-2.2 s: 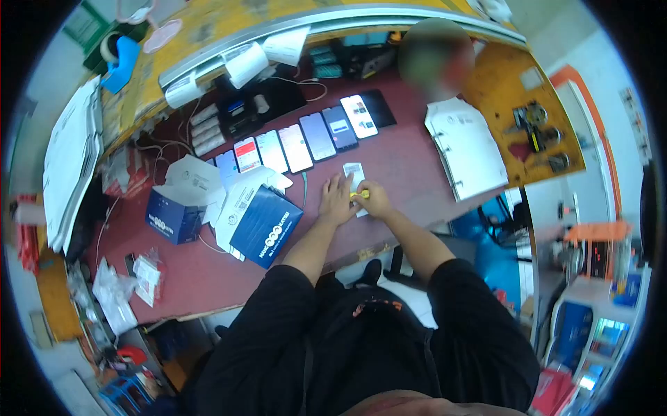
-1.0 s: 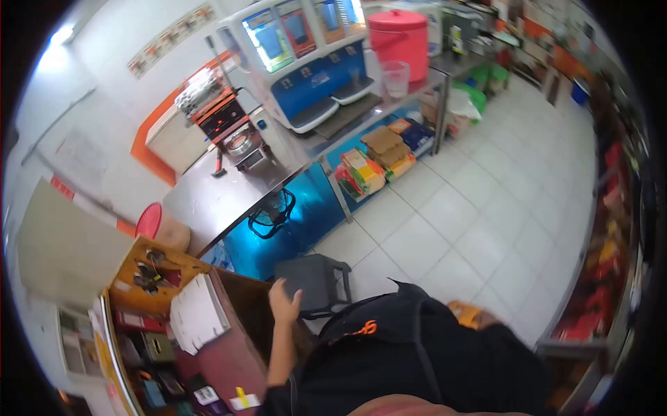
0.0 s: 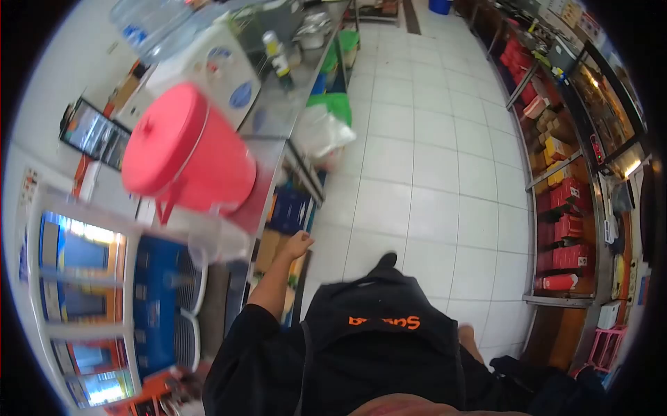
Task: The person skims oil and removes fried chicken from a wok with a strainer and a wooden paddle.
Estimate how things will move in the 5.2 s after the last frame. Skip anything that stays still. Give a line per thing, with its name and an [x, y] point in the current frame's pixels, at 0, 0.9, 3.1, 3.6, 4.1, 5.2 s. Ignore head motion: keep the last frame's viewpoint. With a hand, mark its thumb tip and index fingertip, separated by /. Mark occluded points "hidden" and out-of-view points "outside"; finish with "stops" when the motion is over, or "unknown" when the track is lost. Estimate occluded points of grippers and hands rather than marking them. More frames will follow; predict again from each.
left hand: [313, 240]/[307, 235] [365, 82]/[364, 83] outside outside outside outside
right hand: [454, 331]/[457, 332] [457, 137]/[459, 141] [467, 22]/[467, 24] outside [446, 4]/[446, 6] outside

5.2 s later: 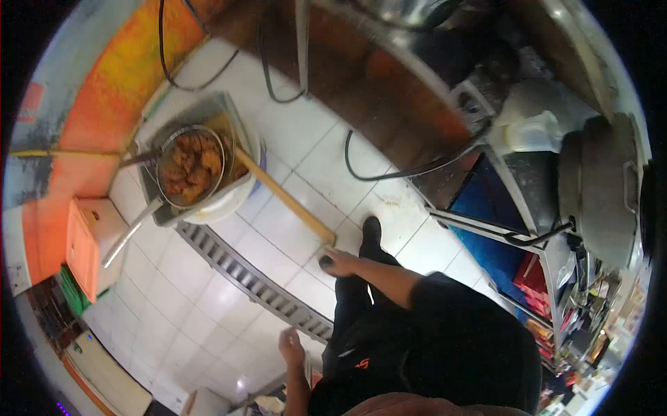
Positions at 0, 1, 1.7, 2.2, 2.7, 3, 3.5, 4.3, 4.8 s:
mesh skimmer with wooden handle: [283, 140] [283, 140] [283, 140] [413, 21] [475, 15] [475, 14] [460, 24] outside [604, 78]
left hand: [295, 333]/[294, 331] [476, 118]/[469, 125] [487, 111]/[474, 117] [480, 134]/[478, 125] [476, 118]/[467, 127] [476, 116]/[467, 125] [477, 116]/[472, 127] [463, 109]/[476, 126] [377, 144]/[357, 146]
right hand: [323, 271]/[329, 248] [493, 252]/[495, 240] outside outside [506, 3]/[508, 3] [516, 15]/[522, 11] [512, 22]/[514, 15] unknown

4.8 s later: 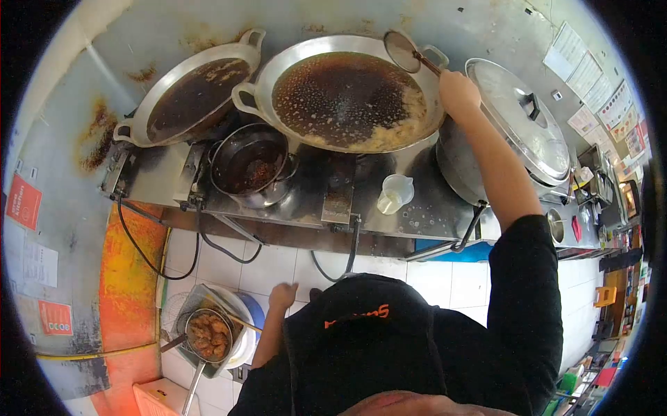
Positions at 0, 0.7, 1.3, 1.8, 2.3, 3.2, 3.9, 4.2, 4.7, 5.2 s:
mesh skimmer with wooden handle: [419, 58] [369, 105] [322, 107] [319, 109] [267, 100] [275, 159] [299, 79] [397, 55] [368, 83] [317, 91]
left hand: [297, 285]/[291, 290] [284, 337]/[281, 337] [274, 333]/[268, 335] [278, 337]/[273, 337] [274, 330]/[282, 340] [257, 317]/[246, 317] [249, 349]/[244, 353] [247, 354]/[247, 360] [259, 359]/[257, 361] [261, 358]/[260, 362]
right hand: [447, 84]/[447, 82] [401, 118]/[401, 117] [362, 122]/[364, 121] [367, 124]/[367, 126] [331, 128]/[322, 117] [318, 186]/[310, 176] [351, 114]/[341, 107] [415, 73]/[413, 71] [397, 97]/[397, 97] [353, 105]/[353, 104]

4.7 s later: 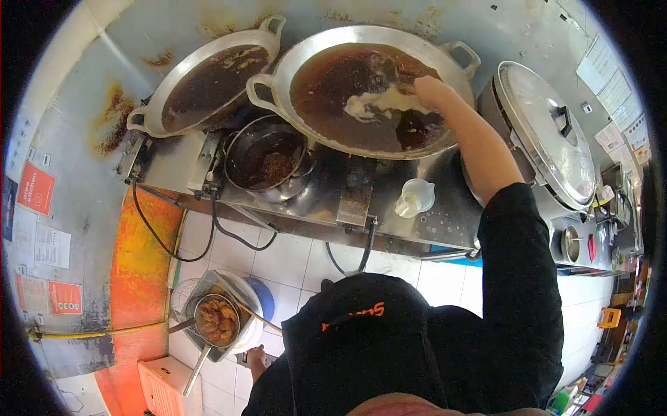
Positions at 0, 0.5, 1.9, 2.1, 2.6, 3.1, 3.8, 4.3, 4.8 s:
mesh skimmer with wooden handle: [394, 79] [338, 86] [284, 106] [267, 131] [280, 157] [250, 150] [437, 93] [399, 121] [350, 114]
left hand: [264, 349]/[261, 350] [266, 349]/[265, 352] [271, 321]/[278, 330] [279, 319]/[284, 327] [266, 322]/[281, 324] [259, 324]/[276, 325] [272, 318]/[282, 324] [275, 318]/[284, 322] unknown
right hand: [424, 97]/[425, 97] [376, 104]/[376, 102] [361, 145]/[354, 127] [339, 170]/[328, 149] [337, 188]/[324, 171] [338, 187]/[322, 178] [476, 106]/[476, 105] [438, 132]/[439, 129] [400, 134]/[394, 126]

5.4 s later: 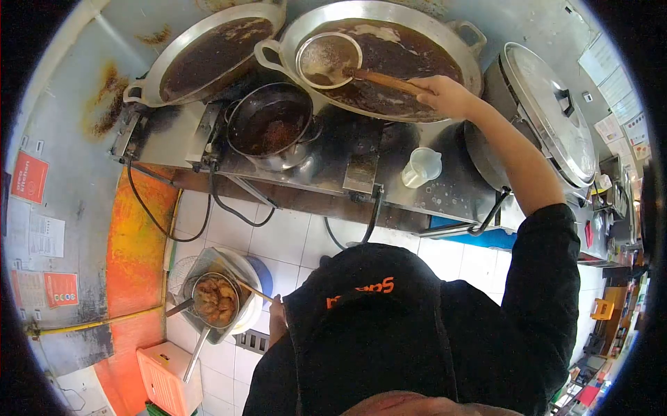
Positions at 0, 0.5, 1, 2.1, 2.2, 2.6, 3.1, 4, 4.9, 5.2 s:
mesh skimmer with wooden handle: [356, 73] [385, 37] [444, 67] [356, 71] [357, 70] [353, 68] [319, 47] [282, 125] stops
right hand: [421, 97]/[409, 84] [443, 75]/[435, 65] [466, 79]/[466, 77] [409, 89]/[400, 81] [409, 89]/[401, 82] [413, 93]/[404, 82] [381, 88]/[375, 84] [292, 168]/[277, 150] [433, 271]/[430, 259] [437, 273]/[434, 261]

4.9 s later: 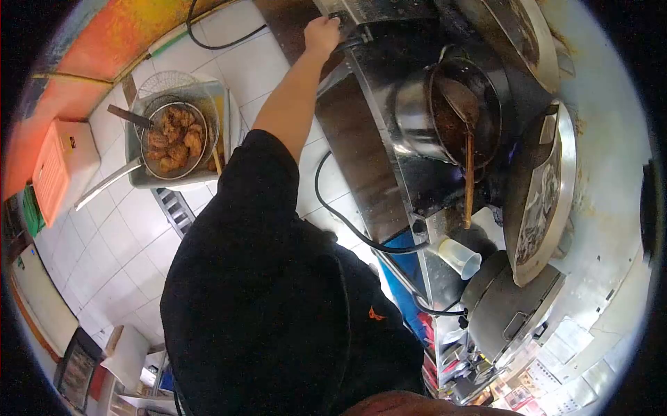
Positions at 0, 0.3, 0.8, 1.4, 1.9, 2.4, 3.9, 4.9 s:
long wooden paddle: [217, 161] [217, 161] [217, 161] [217, 161] [217, 161] [217, 161] [217, 161] [204, 189]
left hand: [334, 21]/[333, 27] [336, 21]/[335, 26] [337, 20]/[338, 31] [337, 20]/[344, 30] [340, 22]/[331, 25] [340, 19]/[334, 17] [297, 63]/[288, 60] [218, 218]/[211, 228]
right hand: [393, 319]/[399, 310] [393, 321]/[399, 313] [394, 324]/[400, 316] [415, 326]/[419, 318] [420, 327]/[423, 320] [364, 329]/[367, 325] [410, 307]/[414, 301] [488, 209]/[494, 192]

